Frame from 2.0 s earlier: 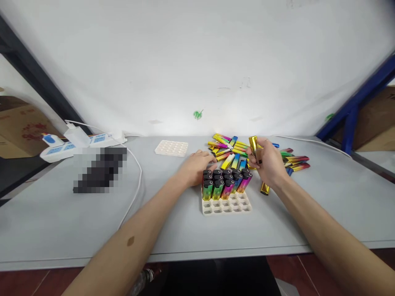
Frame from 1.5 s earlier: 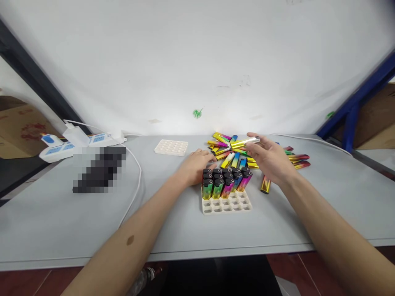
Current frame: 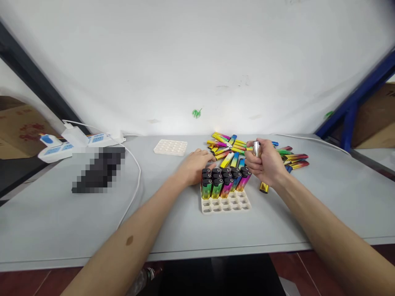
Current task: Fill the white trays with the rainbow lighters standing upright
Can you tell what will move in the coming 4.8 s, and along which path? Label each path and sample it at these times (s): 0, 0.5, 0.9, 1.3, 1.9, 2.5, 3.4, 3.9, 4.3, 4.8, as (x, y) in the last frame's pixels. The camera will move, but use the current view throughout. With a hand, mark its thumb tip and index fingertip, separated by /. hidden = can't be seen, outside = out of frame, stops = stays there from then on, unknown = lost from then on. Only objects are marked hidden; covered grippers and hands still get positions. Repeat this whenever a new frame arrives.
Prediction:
silver and gold lighter: (257, 150) (253, 152) (250, 154) (247, 170) (235, 186) stops
red and gold lighter: hidden hidden hidden hidden (217, 158) (216, 160) (253, 154) (251, 149) (254, 153) (252, 153)
left hand: (215, 164)/(214, 164) (215, 164)/(217, 157) (211, 163)/(218, 157) (212, 164)/(217, 158) (215, 163)/(212, 162) (216, 163)/(216, 159) (213, 163)/(218, 158) (214, 162)/(209, 163) (214, 163)/(213, 162) (215, 163)/(213, 162)
right hand: (254, 138)/(250, 146) (251, 140)/(244, 147) (252, 142)/(253, 149) (248, 156)/(250, 156) (233, 183)/(238, 176) (238, 153)/(240, 161) (250, 136)/(246, 146) (252, 134)/(248, 149) (251, 142)/(248, 152) (249, 141)/(245, 150)

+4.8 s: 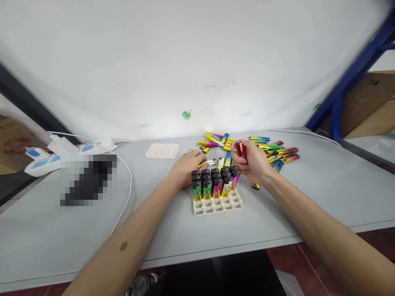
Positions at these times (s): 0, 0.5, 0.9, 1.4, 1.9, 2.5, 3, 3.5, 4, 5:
red and gold lighter: (242, 151) (241, 152) (244, 164) (236, 182) (237, 185) stops
silver and gold lighter: (208, 163) (207, 162) (206, 162) (205, 162) (206, 162) (212, 160) (239, 149) (238, 148) (242, 149) (242, 147)
magenta and gold lighter: hidden hidden hidden hidden hidden hidden (212, 145) (212, 145) (213, 150) (214, 156)
left hand: (208, 163)/(206, 163) (208, 164)/(205, 164) (207, 164)/(204, 165) (207, 164)/(204, 164) (207, 164)/(205, 164) (216, 163)/(214, 160) (203, 155)/(204, 147) (215, 152)/(211, 140) (215, 154)/(211, 149) (213, 161)/(211, 159)
right hand: (238, 140)/(234, 149) (241, 135)/(237, 144) (243, 159)/(245, 152) (232, 184)/(240, 170) (230, 172)/(241, 170) (218, 160)/(218, 159) (241, 131)/(238, 136) (239, 134)/(235, 143) (241, 136)/(244, 153) (240, 140)/(238, 144)

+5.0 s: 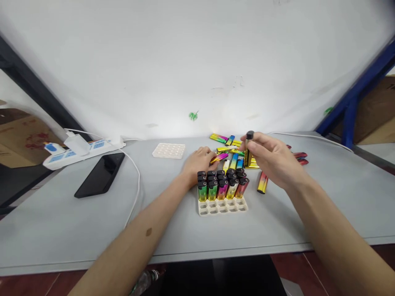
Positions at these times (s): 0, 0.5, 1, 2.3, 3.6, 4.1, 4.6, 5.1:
silver and gold lighter: (248, 150) (206, 191) (203, 196) stops
magenta and gold lighter: (219, 158) (219, 158) (221, 159) (251, 151) (257, 148) (222, 185) (212, 194) (213, 197)
right hand: (248, 143)/(246, 147) (204, 190)/(207, 176) (199, 199)/(200, 186) (253, 133)/(246, 152) (255, 143)/(249, 142) (215, 195)/(220, 177) (207, 201)/(215, 185) (242, 147)/(237, 159)

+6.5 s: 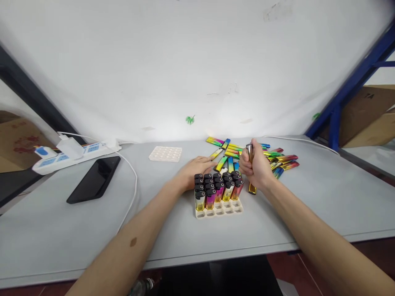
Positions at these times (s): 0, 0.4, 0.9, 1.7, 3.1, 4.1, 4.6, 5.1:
silver and gold lighter: (249, 153) (245, 156) (246, 156) (243, 157) (215, 240) hidden hidden (248, 273)
silver and gold lighter: (216, 154) (211, 160) stops
left hand: (212, 169)/(218, 166) (208, 167)/(209, 161) (207, 166)/(204, 164) (207, 166)/(205, 165) stops
right hand: (251, 139)/(249, 159) (244, 146)/(246, 162) (245, 146)/(247, 162) (240, 147)/(241, 155) (223, 173)/(224, 175) unknown

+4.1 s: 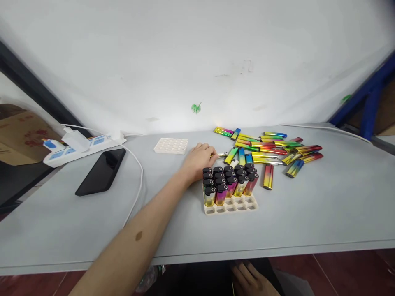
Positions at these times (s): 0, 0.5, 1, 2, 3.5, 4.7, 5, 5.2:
silver and gold lighter: hidden hidden (267, 280) (232, 193) stops
silver and gold lighter: (220, 155) (219, 155) (219, 154) (221, 148) (267, 141) (244, 193) stops
green and gold lighter: (231, 155) (231, 155) (231, 155) (231, 155) (231, 155) (218, 155) stops
left hand: (218, 155)/(215, 158) (218, 155)/(214, 158) (217, 155)/(214, 158) (218, 146)/(220, 150) (218, 160)/(218, 155) (217, 158)/(215, 158) (217, 160)/(216, 159) (216, 157)/(217, 154)

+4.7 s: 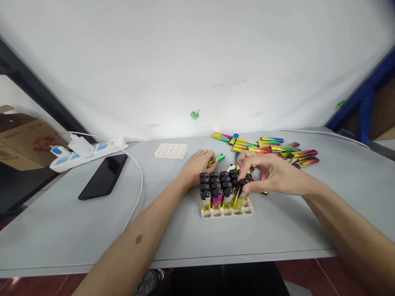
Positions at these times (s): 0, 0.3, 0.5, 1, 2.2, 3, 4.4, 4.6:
green and gold lighter: (216, 160) (216, 161) (217, 159) (231, 160) (262, 152) (279, 159) (249, 195) (249, 196)
left hand: (216, 163)/(214, 164) (215, 165)/(214, 164) (214, 162)/(215, 159) (220, 161)/(221, 159) (218, 167)/(218, 164) stops
right hand: (244, 192)/(242, 184) (242, 196)/(240, 183) (242, 152)/(241, 158) (237, 151)/(236, 155) (258, 140)/(259, 155) (273, 139)/(271, 150) (252, 197)/(263, 183) (252, 154)/(266, 167)

